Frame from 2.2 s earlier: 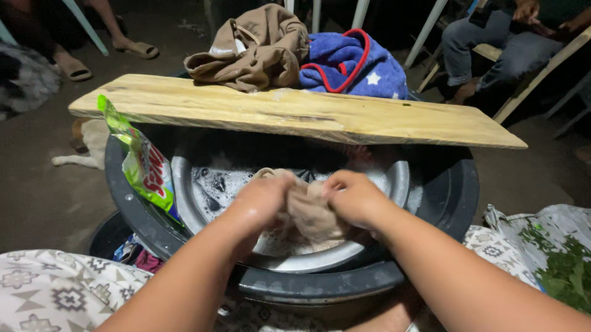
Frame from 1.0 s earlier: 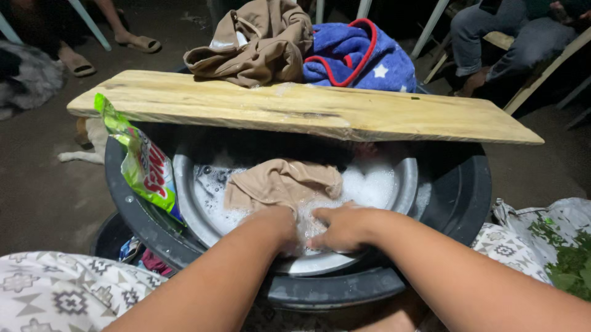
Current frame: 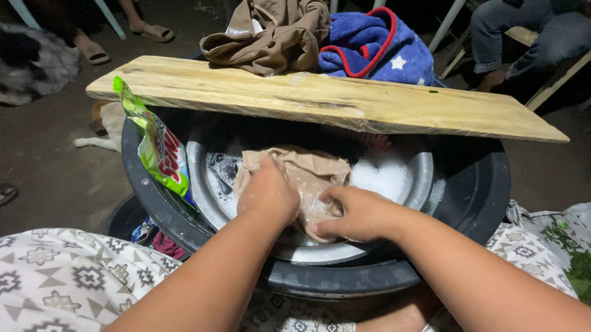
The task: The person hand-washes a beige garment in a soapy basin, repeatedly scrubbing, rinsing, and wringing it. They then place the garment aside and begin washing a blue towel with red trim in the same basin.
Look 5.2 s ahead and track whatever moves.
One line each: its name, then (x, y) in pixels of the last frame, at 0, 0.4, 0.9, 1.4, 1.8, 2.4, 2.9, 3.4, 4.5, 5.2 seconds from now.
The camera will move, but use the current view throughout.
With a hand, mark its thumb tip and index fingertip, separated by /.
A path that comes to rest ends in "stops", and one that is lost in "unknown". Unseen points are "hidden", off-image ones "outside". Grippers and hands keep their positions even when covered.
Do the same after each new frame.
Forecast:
beige garment: (305, 183) (299, 186) (316, 189) (312, 189) (306, 192) (317, 167) (317, 178) (307, 186) (312, 191) (315, 185)
left hand: (288, 179)/(273, 168) (296, 238)/(281, 227) (288, 140)/(281, 152) (287, 175)/(279, 181) (297, 227)/(290, 217) (256, 122)/(252, 119) (280, 123)/(293, 124) (268, 139)/(292, 144) (271, 133)/(296, 141) (246, 143)/(263, 140)
right hand: (319, 230)/(325, 197) (334, 227)/(325, 204) (337, 193)/(342, 183) (343, 167)/(350, 171) (335, 220)/(337, 201) (370, 131)/(367, 140) (359, 149)/(362, 139) (343, 161)/(340, 170) (347, 165)/(354, 206) (400, 144)/(389, 148)

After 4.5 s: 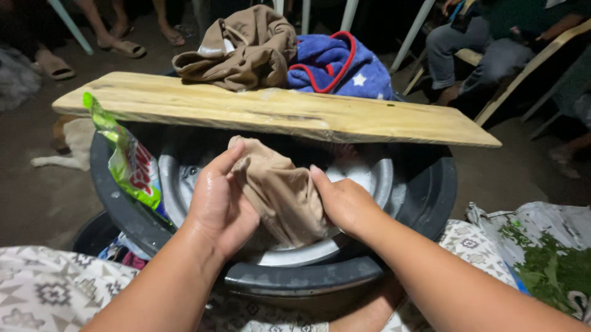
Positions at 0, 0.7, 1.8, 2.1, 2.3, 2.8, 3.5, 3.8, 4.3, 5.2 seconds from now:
beige garment: (282, 196) (284, 190) (286, 154) (290, 197) (287, 210) (291, 187) (294, 193) (294, 200) (280, 191) (262, 182)
left hand: (240, 142)/(264, 149) (218, 153)/(234, 150) (204, 101)/(225, 90) (208, 142)/(216, 155) (216, 154)/(224, 164) (217, 170)/(228, 141) (215, 149)/(228, 166) (233, 164)/(248, 156) (204, 134)/(226, 132) (203, 137)/(256, 130)
right hand: (314, 171)/(324, 210) (359, 150)/(350, 154) (375, 103)/(343, 112) (347, 166)/(339, 179) (315, 191)/(316, 206) (356, 142)/(345, 141) (366, 139)/(336, 155) (350, 152)/(328, 166) (332, 152)/(302, 187) (315, 167)/(281, 194)

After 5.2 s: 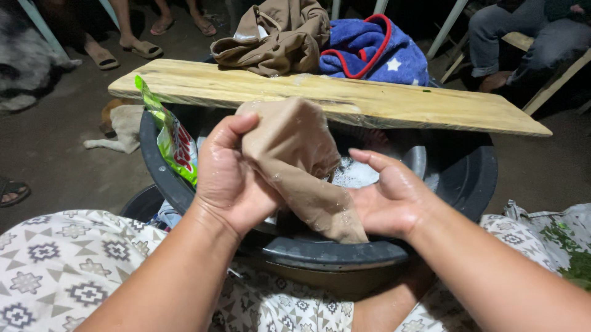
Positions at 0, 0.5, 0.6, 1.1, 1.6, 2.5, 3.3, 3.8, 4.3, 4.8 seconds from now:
beige garment: (300, 161) (323, 178) (337, 174) (345, 144) (336, 163) (323, 139) (308, 147) (313, 152) (320, 152) (315, 149)
left hand: (251, 112)/(298, 109) (259, 130)/(305, 152) (280, 143)/(318, 162) (260, 104)/(285, 107) (272, 140)/(262, 103) (268, 41)/(255, 28) (283, 215)/(275, 212) (297, 214)/(286, 201) (258, 132)/(265, 150) (253, 122)/(266, 117)
right hand: (351, 150)/(316, 176) (388, 97)/(373, 86) (398, 87)/(377, 56) (419, 74)/(392, 42) (413, 133)/(408, 102) (435, 53)/(431, 35) (326, 220)/(331, 174) (371, 150)/(370, 134) (387, 154)/(391, 139) (350, 185)/(351, 162)

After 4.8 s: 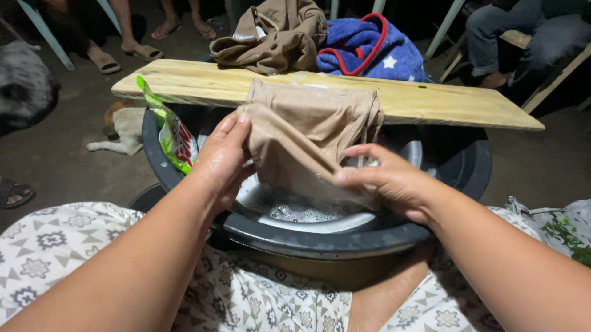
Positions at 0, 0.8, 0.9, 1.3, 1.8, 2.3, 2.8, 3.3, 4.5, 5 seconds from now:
beige garment: (309, 143) (324, 147) (320, 144) (310, 148) (310, 136) (325, 167) (315, 176) (316, 191) (313, 140) (312, 184)
left hand: (248, 118)/(261, 113) (300, 176)/(260, 113) (289, 170)/(262, 118) (275, 172)/(272, 168) (273, 177)/(268, 176) (280, 132)/(282, 158) (289, 154)/(287, 150) (292, 220)/(301, 215) (264, 92)/(259, 91) (285, 218)/(294, 207)
right hand: (345, 178)/(346, 156) (396, 134)/(392, 121) (387, 149)/(389, 121) (343, 189)/(347, 170) (381, 168)/(361, 146) (377, 125)/(361, 145) (354, 163)/(336, 143) (333, 216)/(324, 206) (391, 111)/(378, 88) (338, 208)/(318, 196)

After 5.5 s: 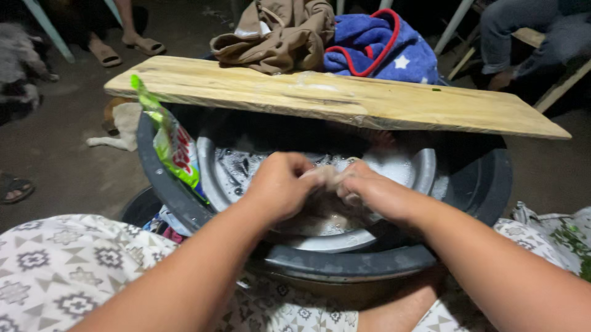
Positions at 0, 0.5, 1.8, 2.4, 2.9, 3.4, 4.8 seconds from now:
beige garment: (325, 192) (341, 154) (357, 169) (336, 149) (346, 165) (315, 160) (355, 150)
left hand: (325, 177)/(314, 174) (342, 210)/(299, 137) (322, 180)/(327, 176) (301, 117)/(319, 116) (340, 119)/(332, 118) (288, 113)/(307, 118) (325, 95)/(320, 101)
right hand: (338, 193)/(331, 194) (356, 132)/(347, 126) (386, 148)/(375, 141) (353, 116)/(356, 111) (335, 126)/(330, 148) (340, 145)/(338, 139) (340, 118)/(324, 121)

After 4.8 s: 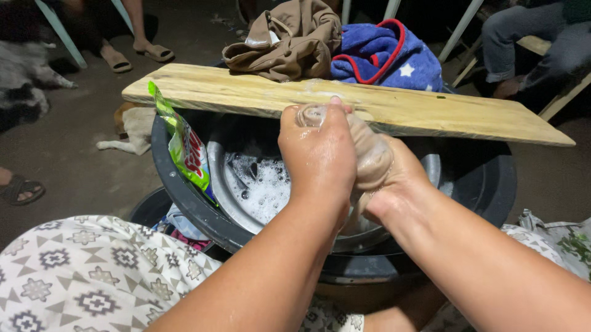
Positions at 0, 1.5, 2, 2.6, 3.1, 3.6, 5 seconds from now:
beige garment: (365, 155) (351, 159) (353, 164) (340, 169) (351, 165) (346, 157) (355, 112)
left hand: (337, 101)/(332, 107) (319, 113)/(327, 113) (326, 115)/(334, 113) (308, 117)/(309, 125) (337, 116)/(341, 122) (340, 110)/(347, 122) (334, 139)/(356, 174)
right hand: (351, 124)/(335, 126) (331, 180)/(363, 129) (332, 190)/(331, 183) (331, 197)/(330, 192) (329, 172)/(331, 177) (347, 172)/(337, 149) (364, 140)/(338, 140)

